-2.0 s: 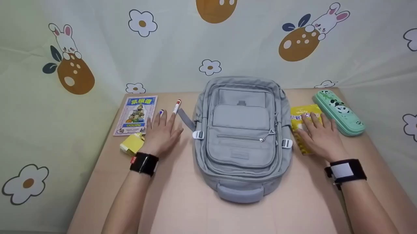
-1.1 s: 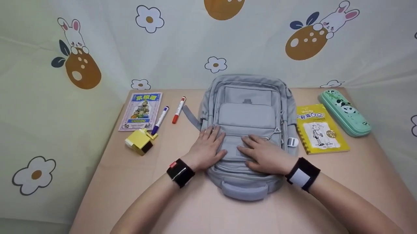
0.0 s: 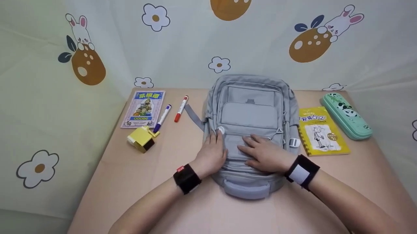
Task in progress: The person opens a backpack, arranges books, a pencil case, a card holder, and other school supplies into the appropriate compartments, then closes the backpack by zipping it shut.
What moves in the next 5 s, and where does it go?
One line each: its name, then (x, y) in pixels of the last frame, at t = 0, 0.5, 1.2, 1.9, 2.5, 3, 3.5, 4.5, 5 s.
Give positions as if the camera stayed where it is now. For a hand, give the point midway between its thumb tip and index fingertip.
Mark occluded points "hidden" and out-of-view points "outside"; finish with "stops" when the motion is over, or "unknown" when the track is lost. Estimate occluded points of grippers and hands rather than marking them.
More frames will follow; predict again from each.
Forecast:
gray backpack: (251, 135) (250, 135) (234, 130) stops
left hand: (219, 142) (216, 140) (249, 146) (266, 153) (264, 153) (268, 146) (268, 143) (265, 149) (253, 164)
right hand: (239, 157) (288, 134) (269, 134) (274, 137) (273, 137) (273, 135) (276, 137) (273, 150) (280, 152)

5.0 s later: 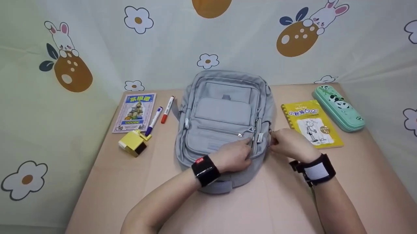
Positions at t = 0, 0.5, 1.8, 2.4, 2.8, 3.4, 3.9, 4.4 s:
left hand: (245, 162) (246, 160) (233, 166) (212, 172) (208, 169) (212, 169) (243, 172) (239, 170)
right hand: (272, 149) (262, 157) (257, 164) (257, 167) (257, 169) (242, 170) (243, 170) (252, 162)

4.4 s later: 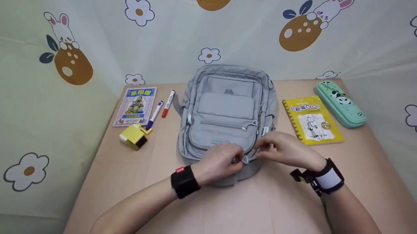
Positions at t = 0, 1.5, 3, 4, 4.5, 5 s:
left hand: (239, 165) (215, 165) (191, 159) (185, 154) (175, 145) (177, 146)
right hand: (253, 157) (248, 161) (237, 168) (217, 169) (222, 171) (199, 161)

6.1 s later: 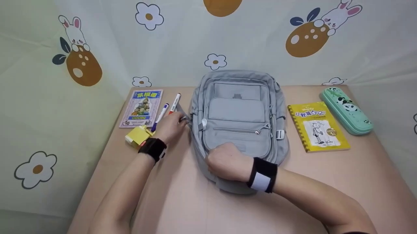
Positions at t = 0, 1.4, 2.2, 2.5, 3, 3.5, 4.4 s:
left hand: (184, 123) (209, 170) (210, 150) (214, 148) (213, 122) (212, 110) (216, 114)
right hand: (211, 167) (258, 173) (259, 152) (260, 134) (288, 112) (317, 136) (319, 137)

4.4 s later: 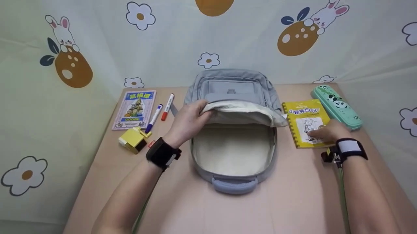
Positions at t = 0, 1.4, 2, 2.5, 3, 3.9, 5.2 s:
yellow book: (311, 123) (326, 150) (256, 136) (245, 128) (242, 133) stops
left hand: (210, 113) (211, 107) (214, 105) (213, 105) (213, 108) (213, 114) (132, 113)
right hand: (311, 134) (333, 141) (270, 130) (253, 124) (266, 127) (258, 117) (255, 118)

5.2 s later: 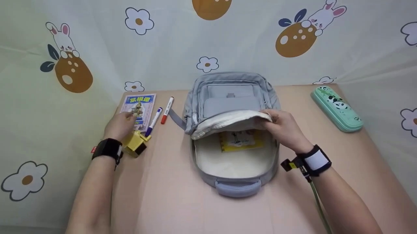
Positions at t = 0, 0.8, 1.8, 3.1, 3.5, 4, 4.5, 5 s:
pink illustrated book: (136, 113) (134, 112) (133, 101) (169, 167) (188, 177) (215, 175) (228, 151) (237, 144)
left hand: (132, 117) (124, 130) (112, 109) (143, 157) (159, 163) (184, 163) (204, 155) (216, 154)
right hand: (254, 121) (253, 122) (252, 121) (257, 110) stops

